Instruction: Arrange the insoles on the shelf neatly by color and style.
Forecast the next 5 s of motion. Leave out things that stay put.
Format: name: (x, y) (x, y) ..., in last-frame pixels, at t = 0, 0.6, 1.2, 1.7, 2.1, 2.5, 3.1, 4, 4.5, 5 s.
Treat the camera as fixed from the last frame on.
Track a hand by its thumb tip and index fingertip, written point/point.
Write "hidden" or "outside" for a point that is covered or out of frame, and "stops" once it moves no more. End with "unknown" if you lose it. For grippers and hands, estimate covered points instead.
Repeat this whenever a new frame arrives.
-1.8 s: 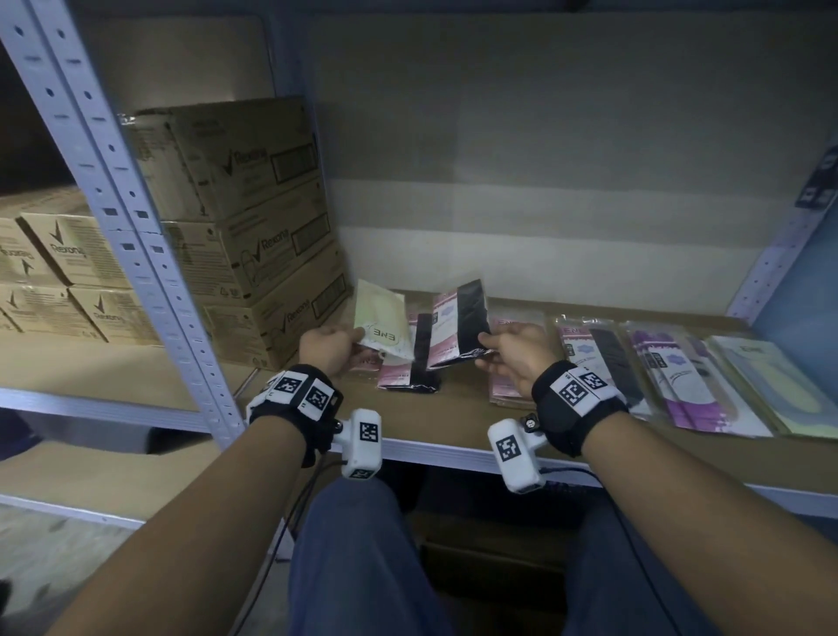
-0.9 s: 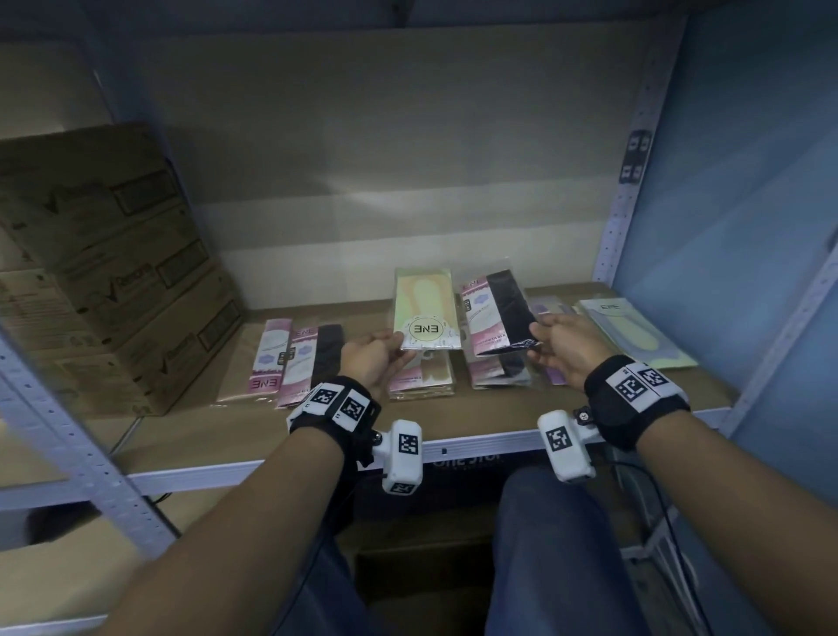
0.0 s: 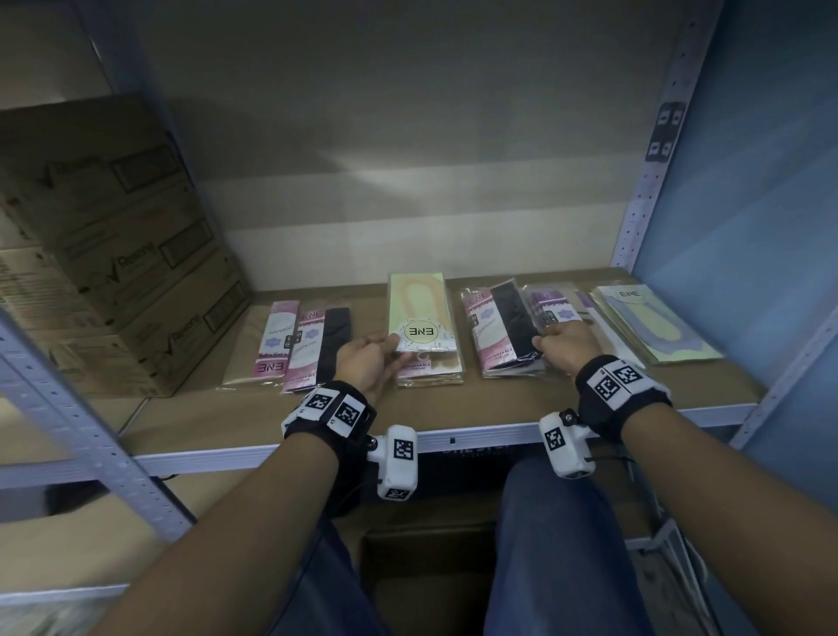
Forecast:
yellow-green insole packet: (420, 312) (444, 306) (451, 347) (463, 389) (418, 306) (434, 312) (511, 307) (635, 315) (639, 321) (657, 318)
left hand: (399, 343)/(395, 340) (419, 345)/(416, 340) (377, 326)/(361, 320) (400, 364)/(399, 367) (371, 339)/(374, 337) (408, 354)/(398, 349) (503, 339)/(490, 326) (665, 347)/(651, 329) (645, 343)/(638, 325) (519, 309)/(514, 290)
right hand: (536, 340)/(536, 339) (483, 326)/(485, 329) (518, 331)/(500, 332) (521, 338)/(504, 334) (501, 331)/(502, 322) (465, 357)/(468, 338) (559, 332)/(553, 326) (724, 347)/(709, 331) (712, 346)/(709, 333) (599, 313)/(599, 297)

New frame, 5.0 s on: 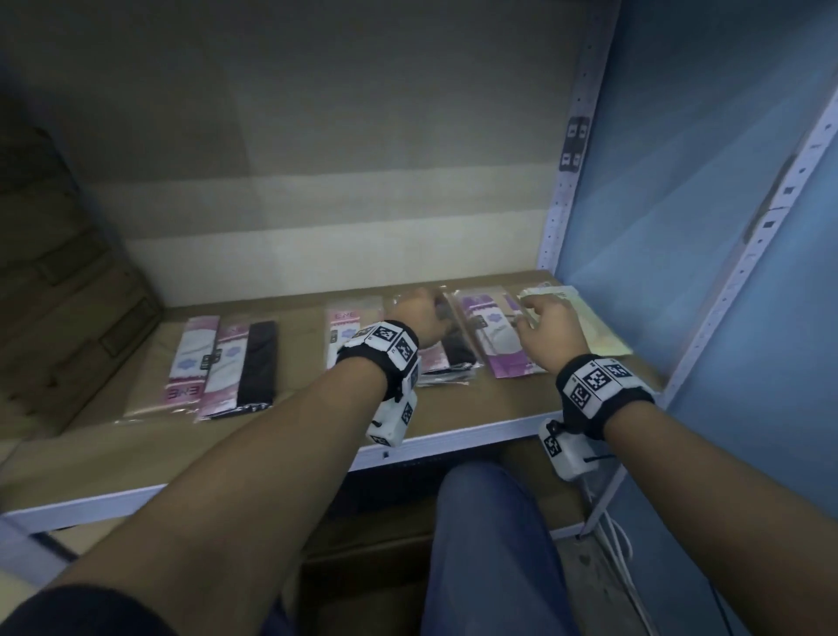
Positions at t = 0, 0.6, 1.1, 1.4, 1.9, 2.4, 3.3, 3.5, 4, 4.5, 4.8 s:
beige insole packet with pink label: (177, 366) (177, 366) (177, 366) (177, 366) (184, 353) (268, 313) (379, 311) (371, 315) (358, 318) (362, 315) (372, 306)
black insole packet with pink label: (240, 367) (240, 367) (240, 367) (239, 368) (250, 342) (336, 312) (456, 312) (448, 318) (435, 332) (435, 336) (422, 331)
left hand: (449, 317)/(445, 298) (207, 365)/(196, 349) (150, 406)/(121, 411) (152, 409)/(127, 411) (153, 369)/(144, 364) (237, 335)/(223, 326) (353, 338)/(345, 333) (345, 342)/(339, 335) (334, 345)/(325, 337) (339, 346)/(331, 341) (346, 339)/(339, 331)
right hand: (523, 318)/(524, 303) (326, 333)/(331, 322) (251, 384)/(264, 391) (247, 397)/(265, 395) (260, 355)/(269, 342) (356, 328)/(366, 315) (482, 331)/(488, 318) (476, 336)/(484, 319) (463, 341)/(474, 333) (470, 334)/(480, 329) (457, 315)/(461, 308)

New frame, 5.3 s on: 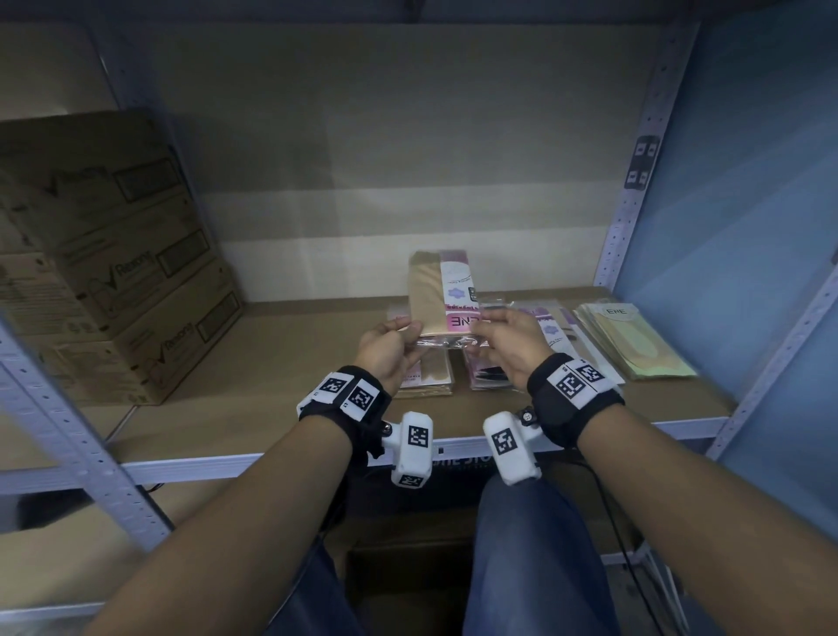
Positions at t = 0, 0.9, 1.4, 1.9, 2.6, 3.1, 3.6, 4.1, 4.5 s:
beige insole packet with pink label: (444, 298) (426, 341) (405, 303) (415, 343) (415, 344) (399, 344) (333, 347) (301, 343) (308, 340)
stack of beige insole packets: (426, 365) (426, 365) (426, 365) (426, 365) (415, 349) (398, 349) (332, 352) (299, 348) (308, 345)
left hand: (420, 329)/(413, 321) (370, 334)/(375, 335) (391, 333)/(389, 333) (405, 369)/(388, 356) (405, 391)/(400, 359) (386, 390)/(380, 360) (311, 393)/(310, 364) (270, 388)/(272, 358) (289, 373)/(285, 337)
right hand: (470, 329)/(474, 319) (497, 312)/(519, 299) (437, 342)/(449, 325) (436, 374)/(446, 368) (433, 388)/(433, 363) (413, 388)/(416, 364) (343, 393)/(345, 370) (308, 385)/(307, 365) (327, 374)/(333, 347)

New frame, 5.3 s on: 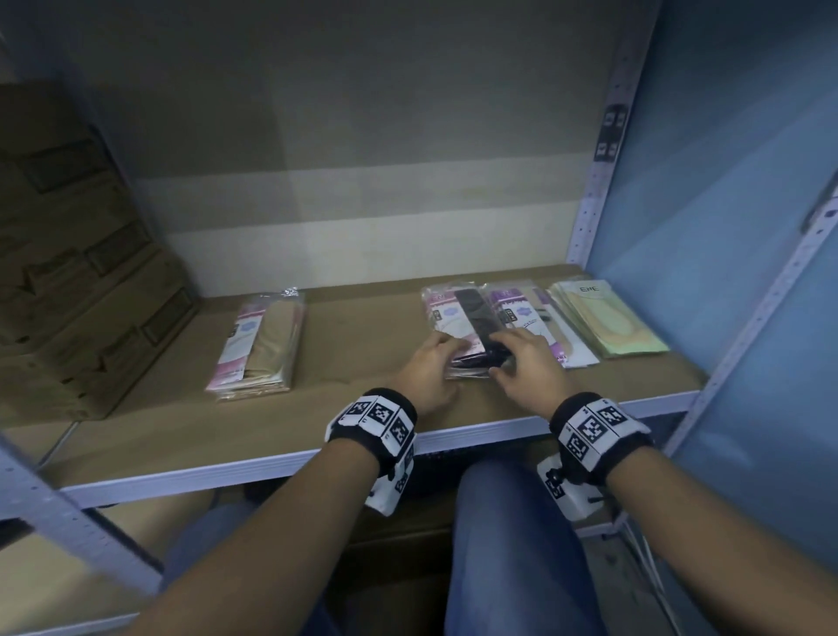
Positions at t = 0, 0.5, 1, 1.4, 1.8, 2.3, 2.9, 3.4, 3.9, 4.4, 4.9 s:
black insole packet with pink label: (465, 324) (462, 324) (441, 324) (380, 323) (356, 324) stops
stack of black insole packets: (465, 329) (462, 330) (441, 329) (381, 328) (357, 329) stops
stack of purple-label insole packets: (538, 323) (538, 323) (538, 323) (538, 323) (538, 323) (538, 323) (533, 325) (531, 324) (523, 323) (466, 319) (448, 318)
left hand: (459, 384)/(466, 343) (456, 378)/(461, 355) (438, 376)/(441, 355) (371, 377)/(376, 356) (335, 376)/(344, 353) (365, 365)/(360, 327) (517, 366)/(518, 337) (532, 370)/(534, 350) (525, 362)/(528, 351) (460, 359)/(465, 348) (429, 358)/(440, 349)
right hand: (491, 370)/(490, 338) (486, 384)/(483, 348) (465, 382)/(462, 349) (398, 379)/(397, 347) (368, 381)/(366, 352) (399, 364)/(405, 331) (559, 371)/(558, 345) (557, 372)/(556, 350) (552, 367)/(547, 349) (493, 362)/(485, 347) (473, 363)/(464, 349)

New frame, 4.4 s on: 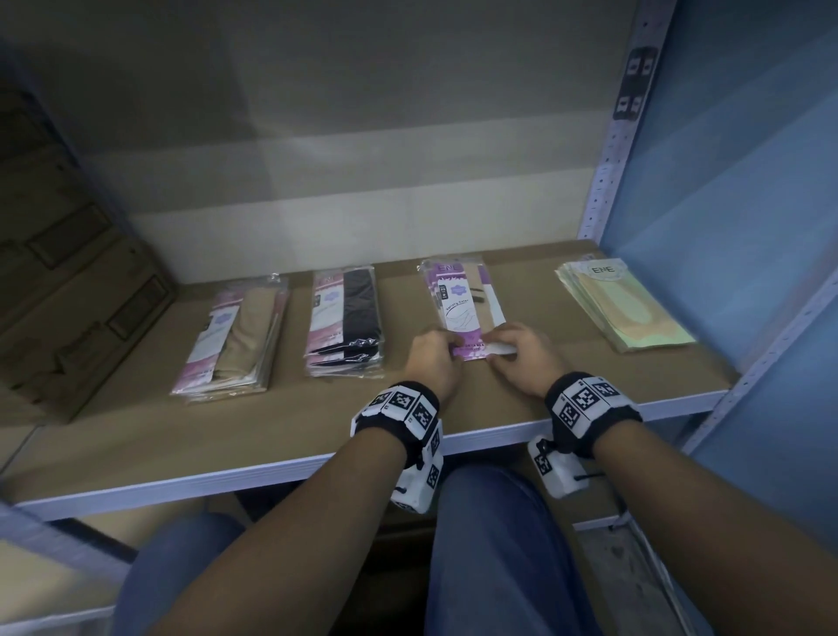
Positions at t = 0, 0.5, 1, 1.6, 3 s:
yellow-green insole packet: (630, 303) (630, 303) (630, 303) (632, 303) (545, 291)
stack of purple-label insole packets: (465, 306) (444, 305) stops
stack of yellow-green insole packets: (626, 306) (626, 306) (626, 306) (628, 303) (544, 294)
left hand: (456, 353)/(461, 340) (421, 353)/(433, 342) (522, 340)/(517, 312) (644, 351)/(628, 321) (545, 330)/(534, 311)
right hand: (492, 357)/(485, 340) (470, 358)/(460, 342) (588, 334)/(588, 313) (680, 352)/(672, 327) (575, 336)/(571, 318)

